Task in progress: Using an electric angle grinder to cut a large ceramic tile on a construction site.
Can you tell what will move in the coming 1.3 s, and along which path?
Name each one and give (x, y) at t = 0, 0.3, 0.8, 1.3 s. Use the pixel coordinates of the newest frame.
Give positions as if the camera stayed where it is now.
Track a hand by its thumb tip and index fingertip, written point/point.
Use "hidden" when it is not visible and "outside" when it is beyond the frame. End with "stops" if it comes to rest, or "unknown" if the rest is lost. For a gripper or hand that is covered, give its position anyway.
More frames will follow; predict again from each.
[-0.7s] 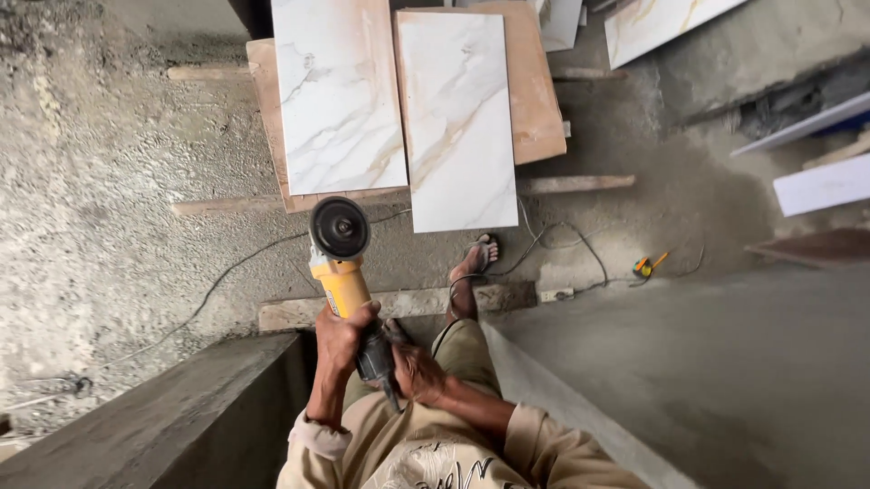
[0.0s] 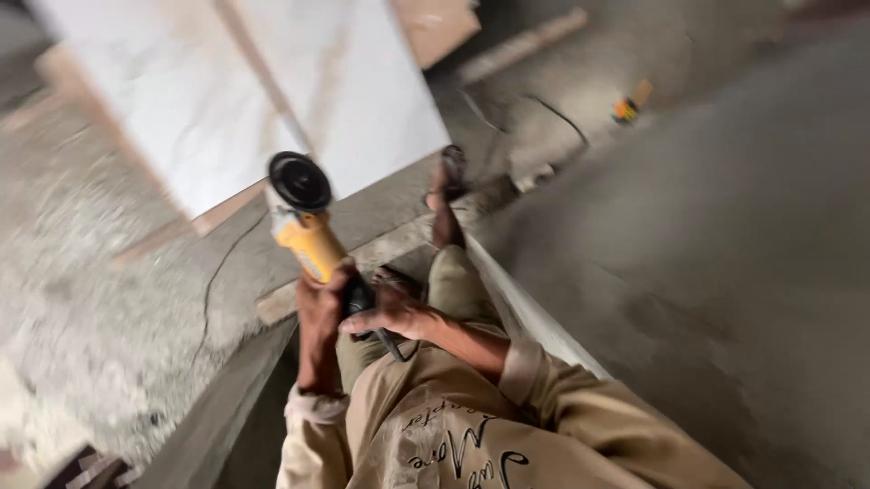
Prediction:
yellow and black angle grinder: (317, 247) (460, 116) (606, 75) (638, 75)
left hand: (359, 264)/(345, 263) (426, 189)/(410, 187) (433, 203)/(418, 211) (440, 139)/(440, 155)
right hand: (345, 326)/(354, 292) (444, 164)/(440, 170) (583, 95)/(581, 104) (617, 90)/(611, 101)

